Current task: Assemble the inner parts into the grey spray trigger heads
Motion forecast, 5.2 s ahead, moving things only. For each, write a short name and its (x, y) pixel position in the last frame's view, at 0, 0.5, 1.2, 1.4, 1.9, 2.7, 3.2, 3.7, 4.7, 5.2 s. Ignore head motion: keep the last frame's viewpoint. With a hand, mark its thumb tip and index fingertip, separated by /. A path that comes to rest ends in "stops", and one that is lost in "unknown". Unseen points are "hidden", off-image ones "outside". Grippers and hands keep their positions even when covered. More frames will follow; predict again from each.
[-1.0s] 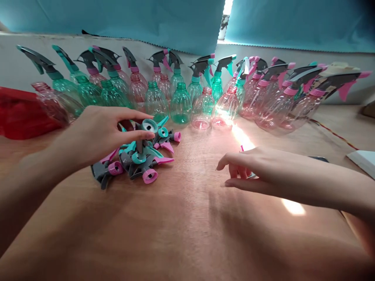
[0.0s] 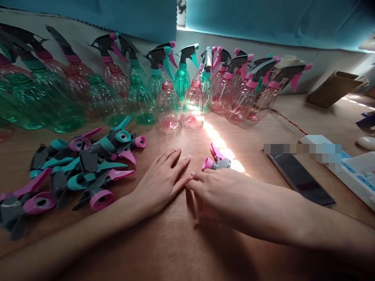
grey spray head with pink trigger: (218, 162) (216, 163) (203, 159) (190, 162) (181, 166) (178, 170) (176, 167) (174, 168) (176, 168) (173, 166)
small white gasket ring: hidden hidden (201, 155) (191, 158) (182, 163) (183, 167) (181, 163) (181, 162) (182, 158) (199, 159)
left hand: (190, 177)/(189, 160) (189, 178)/(189, 159) (184, 171)/(188, 161) (186, 175)/(184, 155) (182, 171)/(183, 158) (182, 175)/(184, 164) (180, 170)/(180, 161) (177, 170)/(180, 163) (183, 171)/(180, 152) (178, 168)/(177, 154)
right hand: (203, 209)/(201, 206) (214, 172)/(219, 167) (203, 163)/(209, 160) (193, 167)/(197, 162) (193, 168)/(190, 170) (189, 162)/(201, 172) (193, 162)/(195, 177) (184, 168)/(182, 170) (193, 159)/(189, 160) (204, 157)/(200, 161)

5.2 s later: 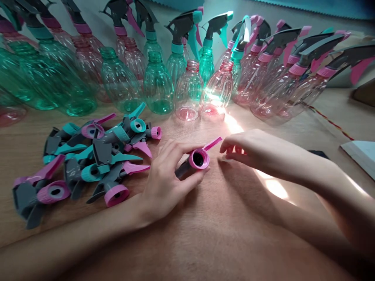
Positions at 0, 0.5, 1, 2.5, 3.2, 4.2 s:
grey spray head with pink trigger: (192, 162) (192, 162) (195, 166) (197, 168) (200, 170) (189, 159)
small white gasket ring: (222, 157) (224, 159) (206, 161) (203, 166) (206, 169) hidden
left hand: (201, 168)/(203, 151) (203, 167)/(202, 153) (207, 172)/(205, 160) (207, 172)/(209, 167) (212, 177)/(206, 167) (198, 163)/(201, 153)
right hand: (229, 156)/(224, 159) (227, 162)/(219, 163) (215, 163)/(202, 160) (213, 177)/(207, 166) (212, 178)/(203, 163) (204, 162)/(196, 152)

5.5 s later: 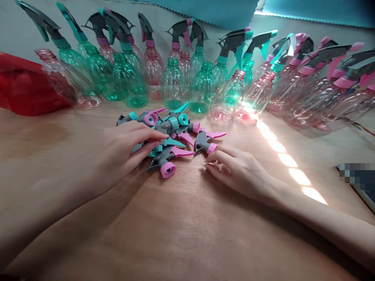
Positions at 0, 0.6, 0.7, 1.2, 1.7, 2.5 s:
grey spray head with teal trigger: (162, 145) (162, 145) (162, 145) (160, 137) (165, 137) (226, 182)
grey spray head with pink trigger: (204, 144) (202, 141) (202, 140) (197, 137) (197, 139) (215, 133)
grey spray head with pink trigger: (164, 160) (173, 165) (173, 166) (174, 163) (178, 158) (187, 153)
left hand: (158, 143)/(164, 140) (178, 177)/(182, 164) (180, 176)/(186, 158) (169, 141)/(167, 123) (174, 140)/(169, 130) (231, 183)/(242, 174)
right hand: (211, 165)/(209, 165) (210, 157)/(209, 157) (213, 150)/(213, 150) (184, 159)/(185, 128) (190, 152)/(186, 130) (253, 177)/(257, 177)

